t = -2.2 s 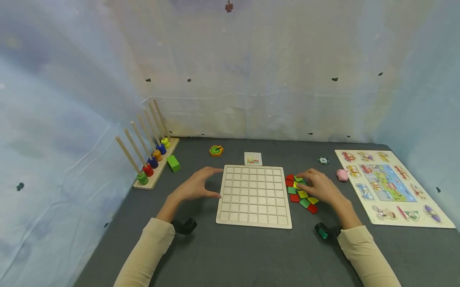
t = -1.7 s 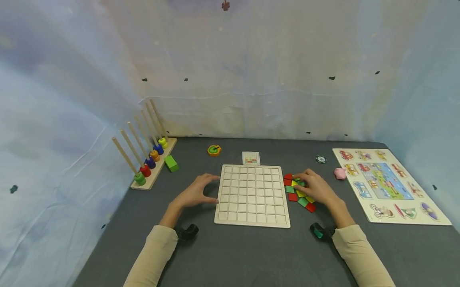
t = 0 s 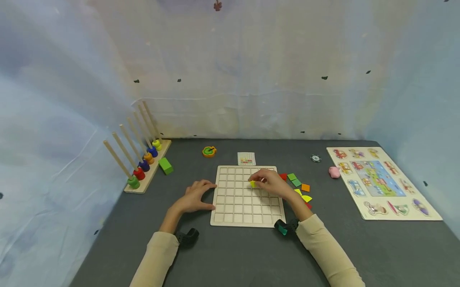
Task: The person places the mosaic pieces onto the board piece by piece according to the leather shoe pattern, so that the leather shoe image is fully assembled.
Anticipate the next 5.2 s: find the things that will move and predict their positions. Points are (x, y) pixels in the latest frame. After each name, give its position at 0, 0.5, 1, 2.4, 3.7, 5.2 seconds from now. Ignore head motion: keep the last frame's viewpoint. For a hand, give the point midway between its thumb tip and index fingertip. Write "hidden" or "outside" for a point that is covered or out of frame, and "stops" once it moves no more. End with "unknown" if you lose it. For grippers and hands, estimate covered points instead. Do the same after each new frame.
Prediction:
yellow mosaic tile: (253, 184) (231, 190) stops
yellow mosaic tile: (307, 199) (307, 199) (307, 199) hidden (291, 190) (246, 192)
right hand: (249, 183) (226, 187) (223, 191) (287, 192) (288, 191) (242, 191)

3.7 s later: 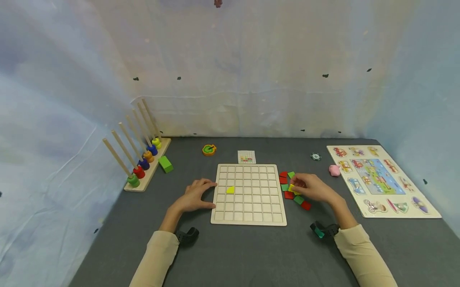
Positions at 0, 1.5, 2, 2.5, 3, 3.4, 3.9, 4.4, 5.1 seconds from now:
yellow mosaic tile: (292, 188) (247, 190) stops
orange square tile: (306, 186) (306, 186) (306, 186) (306, 186) (305, 185) (305, 185) (288, 179) (245, 188) (229, 198)
right hand: (288, 189) (242, 189) (245, 190) (277, 186) (301, 184) (302, 186) (284, 180) (241, 190) (226, 202)

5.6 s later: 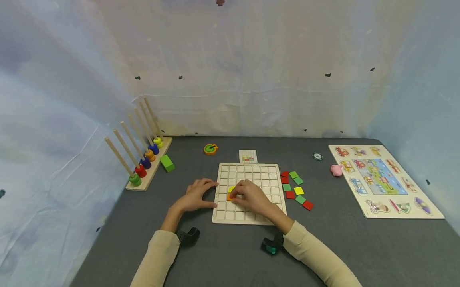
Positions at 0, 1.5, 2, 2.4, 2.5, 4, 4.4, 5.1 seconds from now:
yellow square tile: (299, 191) (299, 191) (299, 191) (298, 188) (294, 184) (239, 197) stops
right hand: (227, 201) (293, 187) (296, 191) (295, 189) (291, 186) (238, 201) (238, 200) (278, 180)

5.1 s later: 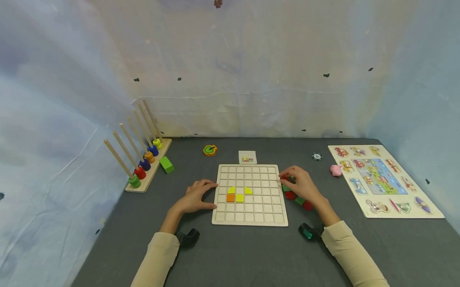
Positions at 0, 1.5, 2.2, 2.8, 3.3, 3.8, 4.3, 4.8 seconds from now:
green square tile: hidden (276, 182) (234, 202) (229, 206) stops
right hand: (278, 180) (273, 184) (230, 204) (227, 211) (239, 200) (272, 188) (285, 196) (283, 195)

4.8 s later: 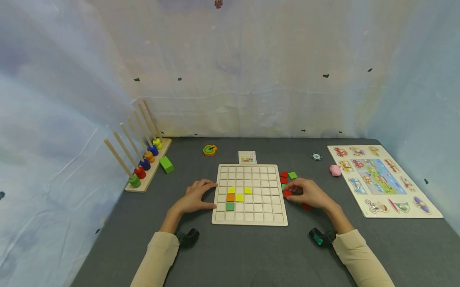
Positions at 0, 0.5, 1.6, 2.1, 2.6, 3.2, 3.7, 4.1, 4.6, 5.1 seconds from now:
red square tile: (287, 193) (256, 198) (238, 206) stops
red square tile: (306, 206) (306, 206) (306, 206) (306, 206) (306, 206) (308, 204) (306, 197) (274, 199) (251, 206) (249, 208)
right hand: (283, 195) (252, 199) (237, 210) (262, 196) (296, 193) (302, 203) (302, 198) (270, 201) (246, 209) (248, 211)

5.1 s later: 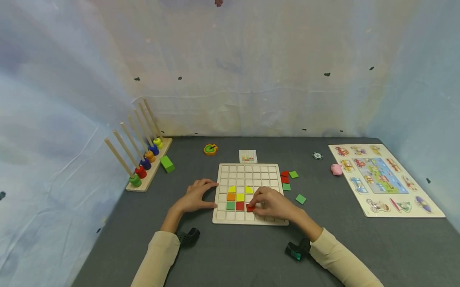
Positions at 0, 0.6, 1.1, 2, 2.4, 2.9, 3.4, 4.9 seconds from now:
light green square tile: (294, 174) (294, 174) (294, 174) (292, 176) (277, 181) (260, 203) stops
right hand: (249, 210) (257, 196) (291, 172) (290, 177) (273, 183) (257, 204) (257, 208) (295, 199)

